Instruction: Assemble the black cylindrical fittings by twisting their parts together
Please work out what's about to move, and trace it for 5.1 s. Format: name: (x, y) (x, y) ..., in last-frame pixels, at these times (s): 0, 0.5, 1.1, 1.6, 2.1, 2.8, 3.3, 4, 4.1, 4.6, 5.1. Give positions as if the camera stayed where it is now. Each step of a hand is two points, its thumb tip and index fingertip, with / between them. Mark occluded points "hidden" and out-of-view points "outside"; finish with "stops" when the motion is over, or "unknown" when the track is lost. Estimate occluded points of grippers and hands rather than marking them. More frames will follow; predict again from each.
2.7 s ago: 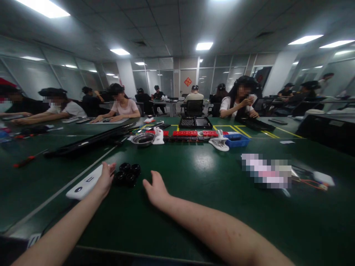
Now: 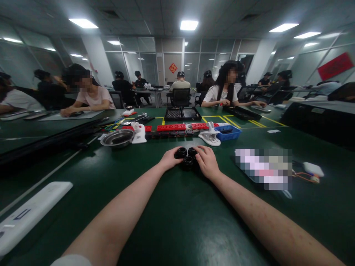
black cylindrical fitting: (181, 153) (180, 152) (158, 158) (189, 226) (193, 218) (197, 215) (196, 215) (195, 220) (195, 217) stops
left hand: (183, 160)/(184, 147) (183, 158)/(181, 146) (163, 165)/(159, 153) (190, 243)/(196, 214) (196, 236)/(196, 210) (197, 236)/(195, 211) (198, 236)/(196, 213) (197, 236)/(197, 210) stops
right hand: (197, 154)/(193, 148) (196, 155)/(192, 150) (202, 155)/(198, 153) (194, 216)/(190, 195) (201, 234)/(187, 210) (190, 236)/(193, 205) (194, 228)/(194, 204) (197, 227)/(187, 208) (195, 225)/(189, 201) (195, 222)/(192, 204) (198, 230)/(190, 212)

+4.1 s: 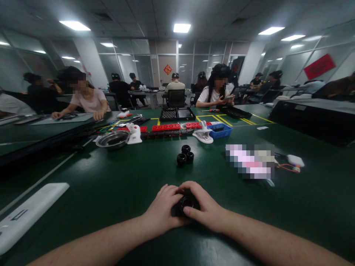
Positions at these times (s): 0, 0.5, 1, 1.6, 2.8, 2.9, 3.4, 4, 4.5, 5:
right hand: (185, 210)/(180, 191) (185, 209)/(183, 193) (187, 215)/(180, 200) (189, 215)/(175, 201) (186, 214)/(183, 191) (185, 215)/(184, 196) (186, 216)/(184, 194) (192, 184)/(189, 180) (183, 172)/(181, 166) (193, 166)/(194, 159)

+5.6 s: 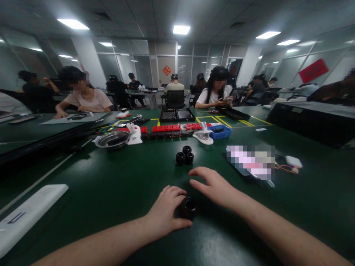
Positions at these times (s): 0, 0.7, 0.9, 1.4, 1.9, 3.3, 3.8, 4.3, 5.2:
right hand: (191, 182)/(189, 176) (190, 219)/(187, 202) (192, 222)/(184, 200) (191, 220)/(184, 202) (193, 215)/(187, 204) (188, 220)/(188, 202) (190, 216)/(190, 201) (188, 219)/(189, 202) (184, 222)/(186, 200)

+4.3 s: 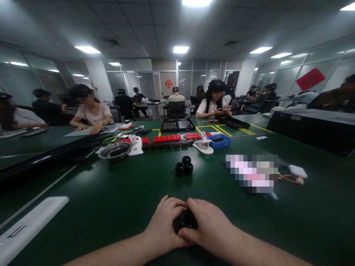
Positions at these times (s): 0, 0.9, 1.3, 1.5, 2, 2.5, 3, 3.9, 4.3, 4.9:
right hand: (185, 234)/(186, 215) (180, 237)/(183, 213) (186, 236)/(181, 213) (183, 231)/(184, 213) (183, 233)/(184, 213) (184, 232)/(185, 214) (183, 235)/(183, 212) (184, 231)/(180, 211) (189, 235)/(177, 215) (186, 229)/(177, 208)

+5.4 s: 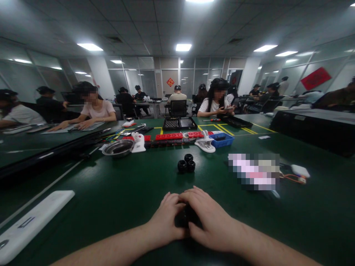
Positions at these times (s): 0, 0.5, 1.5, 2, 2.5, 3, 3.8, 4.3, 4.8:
right hand: (193, 226)/(179, 205) (195, 225)/(181, 212) (192, 225)/(180, 215) (194, 222)/(181, 214) (192, 224)/(181, 212) (193, 226)/(181, 215) (187, 220)/(188, 210) (185, 229)/(188, 210) (185, 225)/(188, 206)

